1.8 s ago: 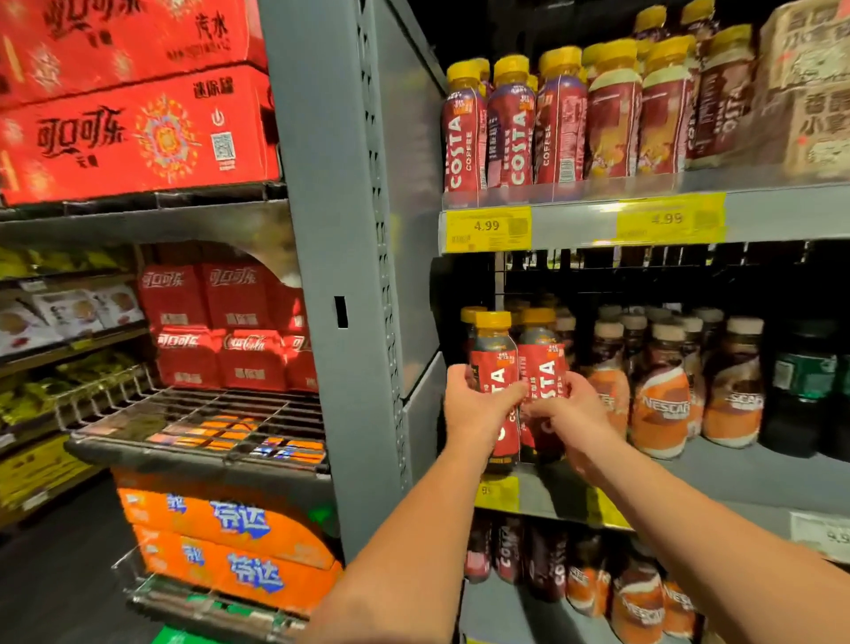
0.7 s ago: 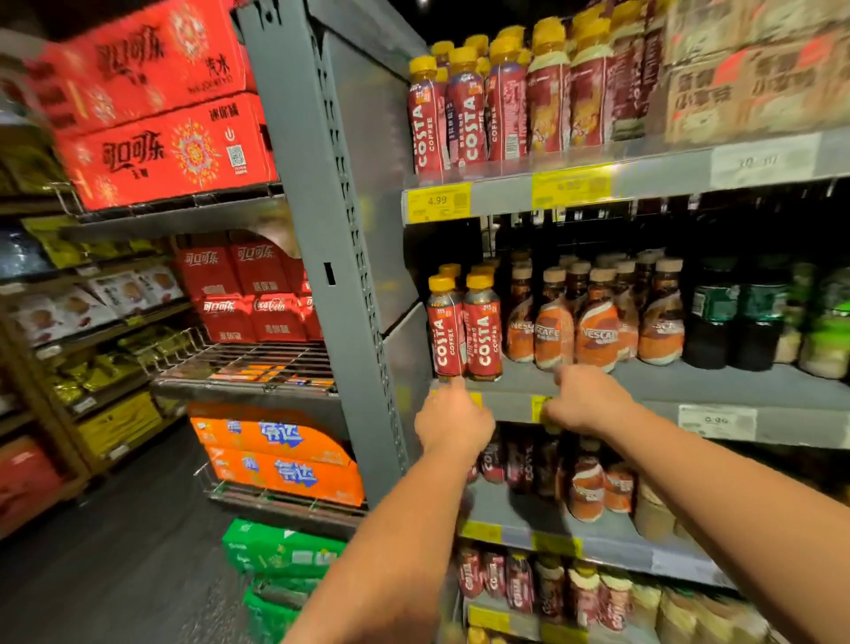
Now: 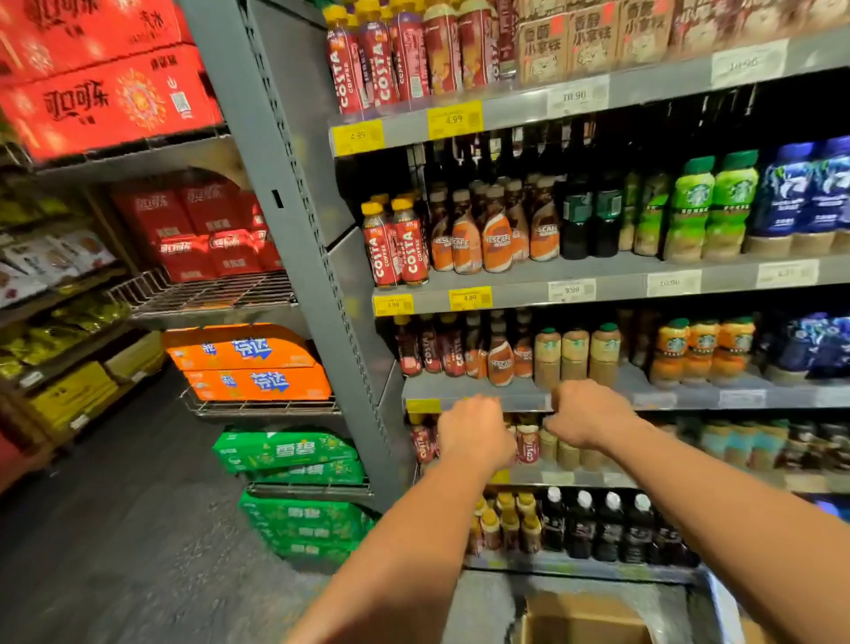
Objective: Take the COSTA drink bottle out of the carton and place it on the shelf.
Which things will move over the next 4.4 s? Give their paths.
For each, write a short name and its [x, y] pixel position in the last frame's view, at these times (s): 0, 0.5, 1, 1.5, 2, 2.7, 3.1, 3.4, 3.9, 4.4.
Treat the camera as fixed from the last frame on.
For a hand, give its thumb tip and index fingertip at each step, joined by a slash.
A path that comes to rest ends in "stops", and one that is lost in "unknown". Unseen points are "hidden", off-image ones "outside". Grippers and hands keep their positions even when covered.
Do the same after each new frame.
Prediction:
dark Starbucks Americano bottle with green label: hidden outside outside outside outside outside [615, 593] [627, 527] [638, 521] [798, 554]
light green Starbucks latte bottle: hidden outside outside outside outside outside [648, 596] [666, 528] [696, 515] outside
left hand: [501, 426]/[493, 420] outside outside outside outside outside [640, 610]/[617, 595] [649, 531]/[626, 521] [673, 505]/[630, 471] [835, 509]/[763, 450]
right hand: [550, 417]/[563, 416] outside outside outside outside outside [647, 631]/[640, 615] [660, 555]/[653, 538] [662, 545]/[679, 510] [796, 550]/[827, 493]

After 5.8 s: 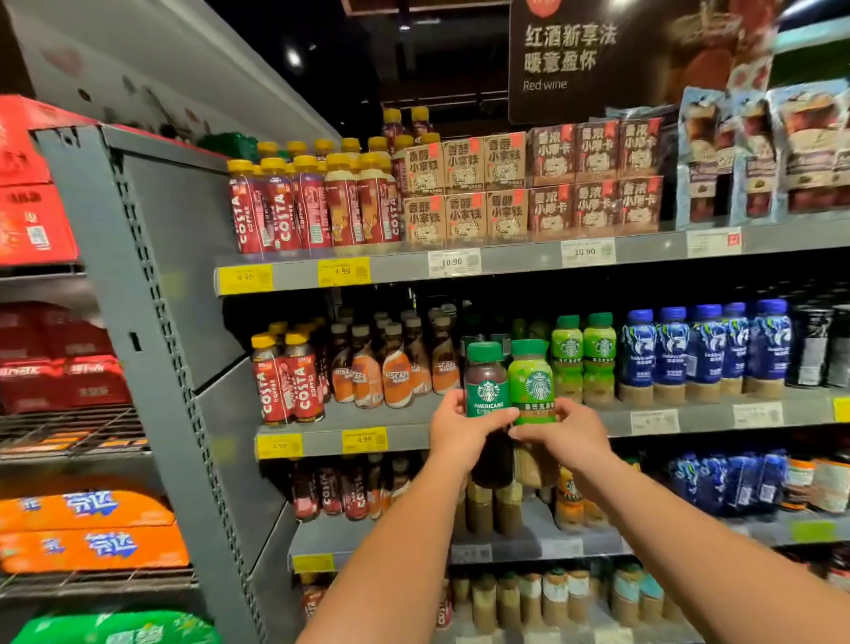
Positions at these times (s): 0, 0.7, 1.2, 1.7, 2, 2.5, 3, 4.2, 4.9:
dark Starbucks Americano bottle with green label: [489, 412] [495, 357] [492, 363] [499, 363] [507, 362] stops
light green Starbucks latte bottle: [533, 410] [528, 353] [522, 359] [531, 361] [538, 360] stops
left hand: [516, 414]/[485, 395] [516, 358]/[491, 349] [515, 370]/[494, 360] [517, 387]/[498, 372] [522, 384]/[501, 375] [501, 406]/[487, 393] [497, 528]/[484, 516] outside outside
right hand: [508, 436]/[528, 414] [505, 368]/[527, 357] [512, 369]/[539, 359] [519, 388]/[546, 377] [526, 386]/[553, 381] [545, 408]/[554, 400] [547, 512]/[546, 499] outside outside

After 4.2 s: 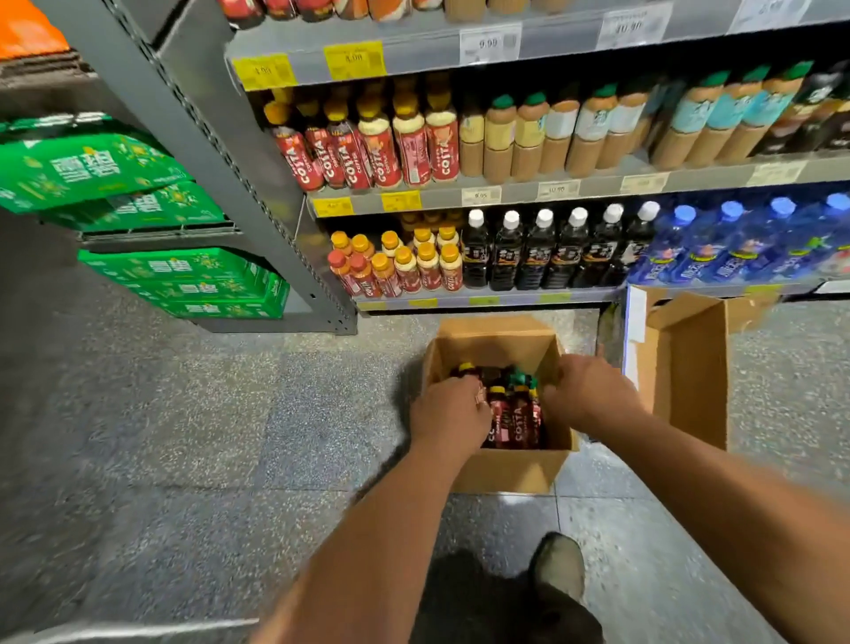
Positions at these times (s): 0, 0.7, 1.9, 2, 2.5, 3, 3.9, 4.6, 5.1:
dark Starbucks Americano bottle with green label: hidden [448, 394] [454, 401] [454, 400] [471, 383] [454, 366] outside outside outside
dark Starbucks Americano bottle with green label: [502, 377] [502, 377] [504, 379] [505, 380] [506, 365] [485, 355] outside hidden outside
left hand: [485, 393]/[480, 396] [468, 400]/[463, 394] [466, 412]/[439, 398] [465, 412]/[439, 397] [486, 379]/[460, 377] [469, 353]/[450, 348] outside unknown
right hand: [543, 383]/[555, 375] [496, 399]/[505, 397] [490, 368]/[490, 362] [488, 371]/[489, 363] [503, 358]/[519, 348] [497, 356]/[491, 360] outside outside outside

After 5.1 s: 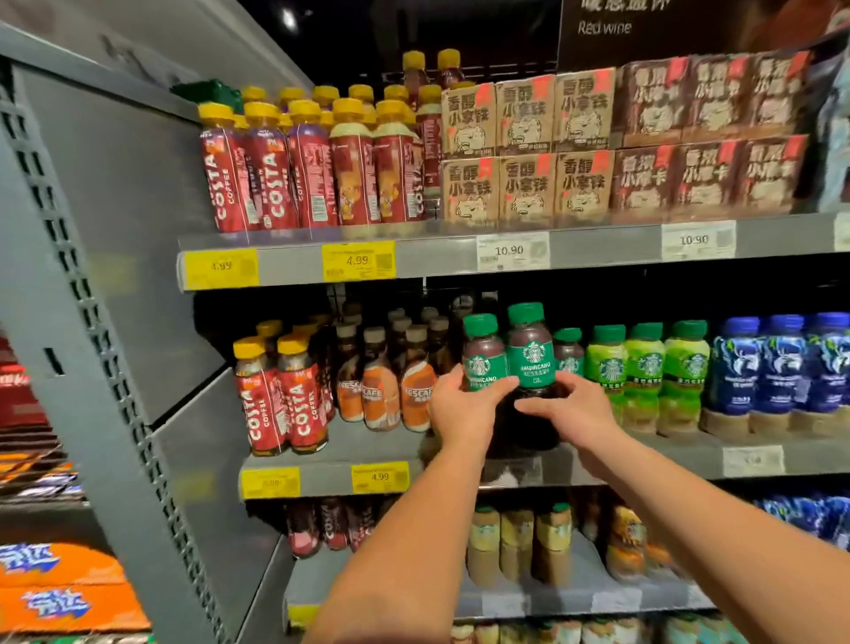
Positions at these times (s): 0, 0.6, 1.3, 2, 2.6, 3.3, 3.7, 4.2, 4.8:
dark Starbucks Americano bottle with green label: [533, 376] [514, 383] [520, 385] [527, 384] stops
left hand: [518, 377]/[491, 365] [501, 383]/[472, 375] [495, 400]/[476, 374] [516, 467]/[504, 442] outside outside outside outside outside
right hand: [515, 400]/[531, 371] [500, 402]/[523, 385] [503, 405]/[535, 393] [595, 476]/[600, 457] outside outside outside outside outside

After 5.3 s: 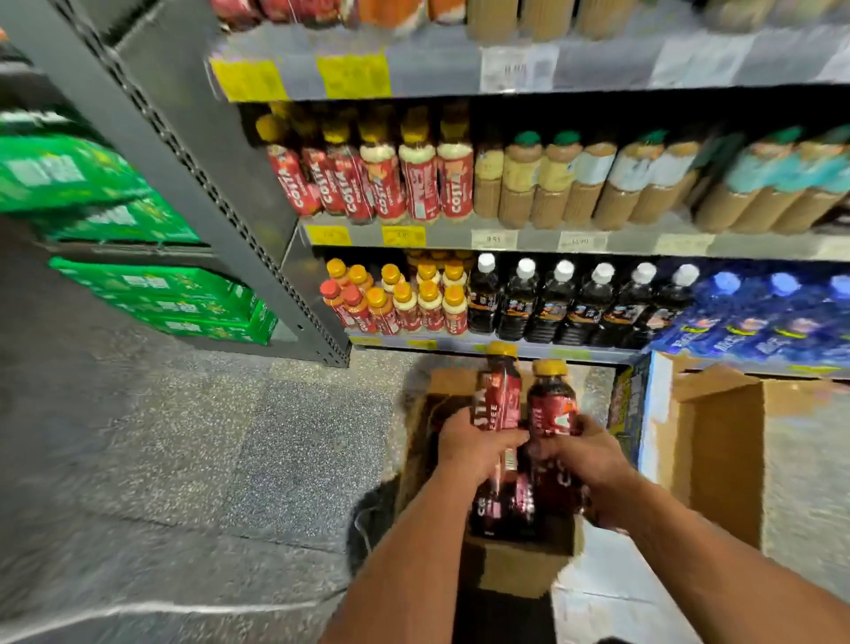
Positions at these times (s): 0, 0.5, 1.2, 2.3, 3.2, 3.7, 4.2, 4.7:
red Costa coffee bottle with yellow cap: [498, 414] [464, 183] hidden outside outside outside outside outside
red Costa coffee bottle with yellow cap: [554, 433] [666, 175] hidden outside outside outside outside outside
left hand: [527, 440]/[510, 423] [588, 207]/[512, 206] unknown
right hand: [536, 464]/[535, 429] [541, 249]/[564, 172] unknown

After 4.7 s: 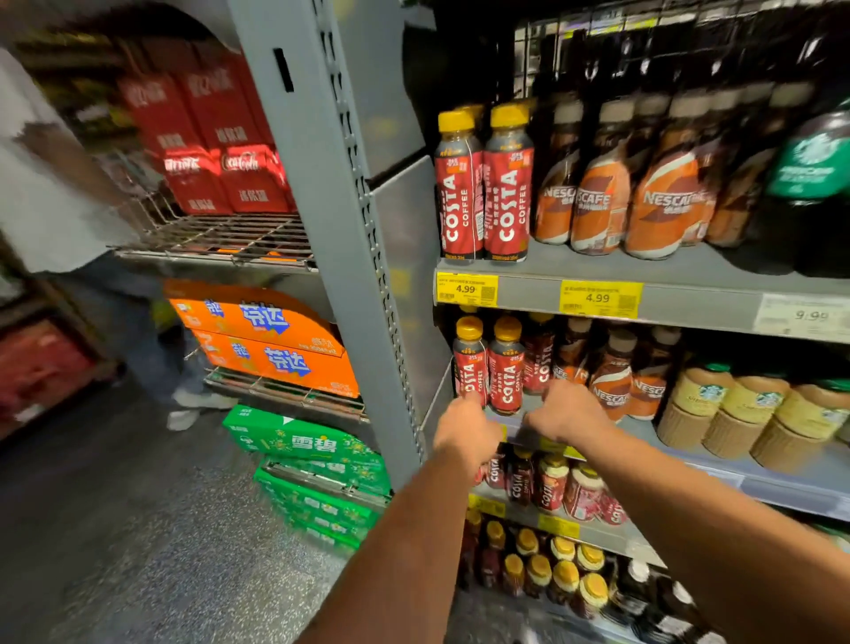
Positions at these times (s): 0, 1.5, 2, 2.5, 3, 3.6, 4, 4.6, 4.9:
left hand: [490, 423]/[483, 404] outside outside outside outside outside outside outside outside
right hand: [534, 412]/[545, 409] outside outside outside outside outside outside outside outside

